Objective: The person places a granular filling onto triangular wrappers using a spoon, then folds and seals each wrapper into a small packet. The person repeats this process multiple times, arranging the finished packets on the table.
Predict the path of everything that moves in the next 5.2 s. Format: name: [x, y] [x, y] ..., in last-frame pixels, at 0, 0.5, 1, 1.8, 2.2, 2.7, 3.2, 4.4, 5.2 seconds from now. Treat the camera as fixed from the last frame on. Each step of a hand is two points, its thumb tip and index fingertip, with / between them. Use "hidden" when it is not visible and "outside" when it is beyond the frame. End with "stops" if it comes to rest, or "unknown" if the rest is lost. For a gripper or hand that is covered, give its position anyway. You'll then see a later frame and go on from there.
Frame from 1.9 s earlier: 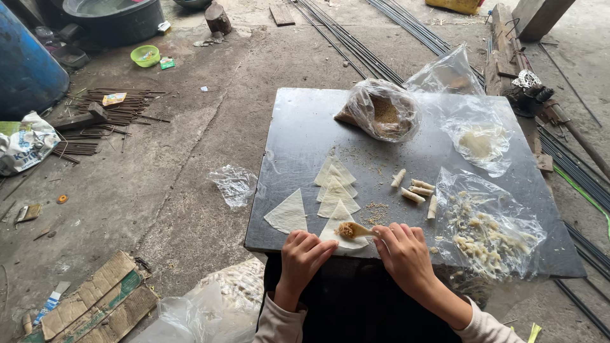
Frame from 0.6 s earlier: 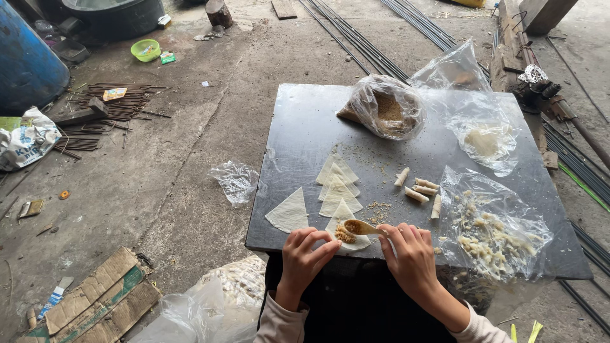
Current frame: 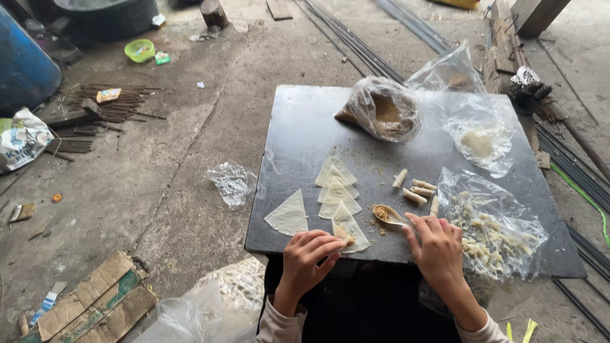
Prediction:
triangular pastry wrapper: [348, 230] [346, 222] [345, 219] [346, 221] [346, 224] [348, 225] [348, 217] [346, 207] [348, 208]
left hand: [340, 249]/[341, 242] [338, 246]/[341, 240] [336, 243]/[341, 236] [337, 248]/[342, 238] [341, 245]/[341, 238] [342, 227]/[339, 224] [343, 218]/[339, 215] [342, 218]/[340, 214] [344, 215]/[342, 210]
right hand: [406, 228]/[410, 212] [367, 245]/[367, 235] [354, 248]/[355, 228] [357, 254]/[354, 238] [357, 255]/[354, 239] [353, 226]/[355, 222] [349, 220]/[356, 219] [349, 222]/[350, 214] [352, 218]/[350, 210]

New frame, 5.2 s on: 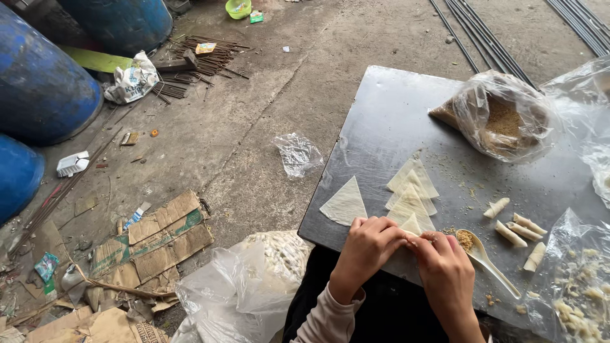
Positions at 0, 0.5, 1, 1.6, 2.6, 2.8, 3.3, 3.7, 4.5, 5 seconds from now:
plastic spoon: [483, 258] [483, 258] [483, 258] [483, 258] [483, 258] [483, 258] [483, 258] [483, 258] [483, 258] [470, 257]
triangular pastry wrapper: [411, 233] [412, 231] [412, 235] [412, 232] [412, 227] [411, 223] [411, 227] [409, 230] [524, 238] [510, 219]
triangular pastry wrapper: [410, 212] [410, 212] [410, 212] [410, 212] [410, 212] [410, 212] [410, 212] [410, 212] [411, 221] [413, 238]
triangular pastry wrapper: [411, 196] [411, 196] [411, 196] [411, 196] [411, 196] [411, 196] [411, 196] [411, 196] [411, 196] [409, 217]
left hand: [404, 241]/[403, 234] [406, 240]/[405, 234] [408, 239]/[405, 232] [408, 233]/[405, 227] [402, 233]/[405, 220] [403, 234]/[406, 219] [403, 237]/[401, 219] [401, 236]/[401, 224] [399, 240]/[400, 231] [404, 256]/[408, 247]
right hand: [413, 246]/[413, 236] [416, 247]/[413, 236] [418, 245]/[417, 231] [420, 239]/[422, 228] [415, 238]/[421, 220] [419, 234]/[417, 222] [423, 234]/[420, 220] [418, 235]/[420, 208] [517, 257]/[532, 246] [485, 273]/[490, 267]

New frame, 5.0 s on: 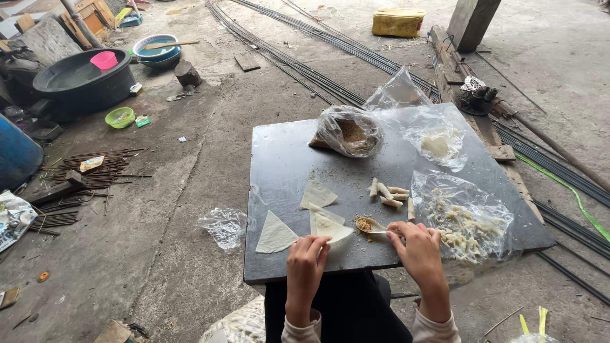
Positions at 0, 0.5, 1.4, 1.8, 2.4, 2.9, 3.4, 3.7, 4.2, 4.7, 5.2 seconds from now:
plastic spoon: [376, 228] [351, 234] [335, 239] [340, 239] [366, 224] [373, 228] stops
left hand: [329, 245]/[329, 237] [323, 261]/[323, 255] [317, 260]/[319, 254] [320, 258]/[320, 243] [321, 259]/[322, 253] [322, 261]/[321, 250] [324, 259]/[324, 251] [323, 260]/[322, 251] [323, 260]/[324, 251] [327, 258]/[323, 251] [323, 248]/[318, 244]
right hand: [388, 234]/[391, 229] [364, 241]/[363, 234] [353, 243]/[349, 234] [358, 241]/[357, 235] [356, 248]/[359, 239] [347, 254]/[347, 245] [351, 255]/[349, 241] [344, 257]/[338, 241] [343, 260]/[335, 244] [345, 262]/[338, 250] [337, 255]/[334, 244]

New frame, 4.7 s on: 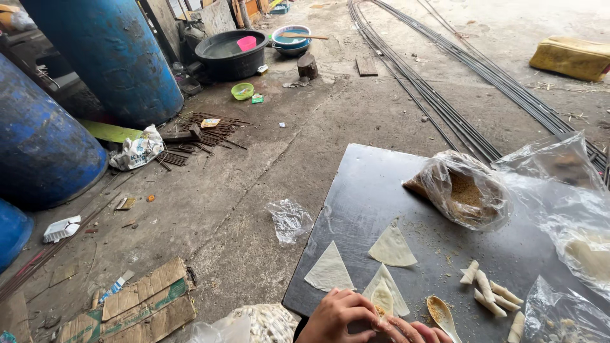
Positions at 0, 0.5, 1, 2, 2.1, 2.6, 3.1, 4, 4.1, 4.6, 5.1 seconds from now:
left hand: [374, 335]/[372, 324] [374, 322]/[370, 315] [372, 320]/[371, 312] [376, 318]/[372, 310] [377, 318]/[374, 312] [372, 317]/[369, 312] [371, 312]/[366, 308] stops
right hand: [393, 338]/[389, 320] [387, 330]/[388, 317] [388, 321]/[389, 314] [387, 320]/[386, 312] [388, 320]/[387, 312] [381, 323]/[382, 317] [382, 318]/[382, 309] [379, 314]/[382, 308] [378, 313]/[381, 306] [380, 311]/[384, 305] [382, 310]/[384, 302]

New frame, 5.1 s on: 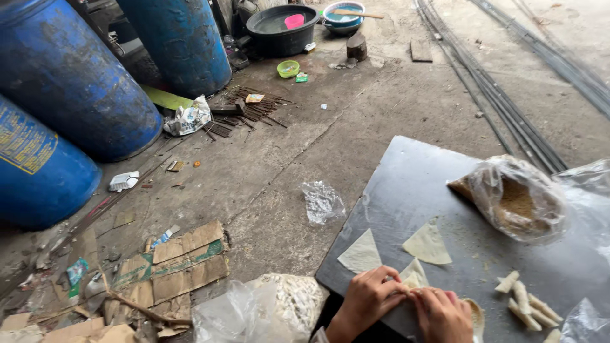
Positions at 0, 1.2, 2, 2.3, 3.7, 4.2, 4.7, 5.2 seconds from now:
plastic spoon: [478, 319] [478, 319] [478, 319] [478, 319] [478, 319] [478, 319] [478, 342] [564, 284]
triangular pastry wrapper: [411, 287] [411, 284] [410, 282] [409, 279] [546, 301] [531, 298] stops
triangular pastry wrapper: [415, 272] [415, 272] [415, 272] [415, 272] [416, 288] [415, 294] stops
right hand: [414, 300]/[417, 293] [417, 293]/[416, 288] [413, 286]/[418, 280] [417, 281]/[421, 275] [531, 318]/[550, 307] outside outside outside

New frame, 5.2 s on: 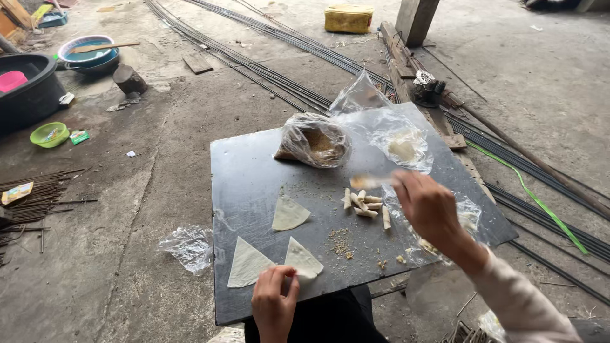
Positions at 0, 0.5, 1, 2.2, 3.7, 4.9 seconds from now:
plastic spoon: [372, 182] [349, 163] [331, 148] [302, 275] [329, 241] [329, 241]
triangular pastry wrapper: [302, 260] [306, 268] [305, 269] [296, 275] [296, 274] [297, 282]
left hand: [296, 276]/[292, 272] [298, 286]/[295, 278] [298, 285]/[295, 283] [290, 299]/[287, 295] [291, 293]/[289, 289] [294, 298]/[290, 295]
right hand: [395, 182]/[398, 177] [324, 145]/[326, 142] [349, 154]/[350, 154] [326, 282]/[320, 271] [314, 292]/[308, 271] [310, 297]/[304, 288]

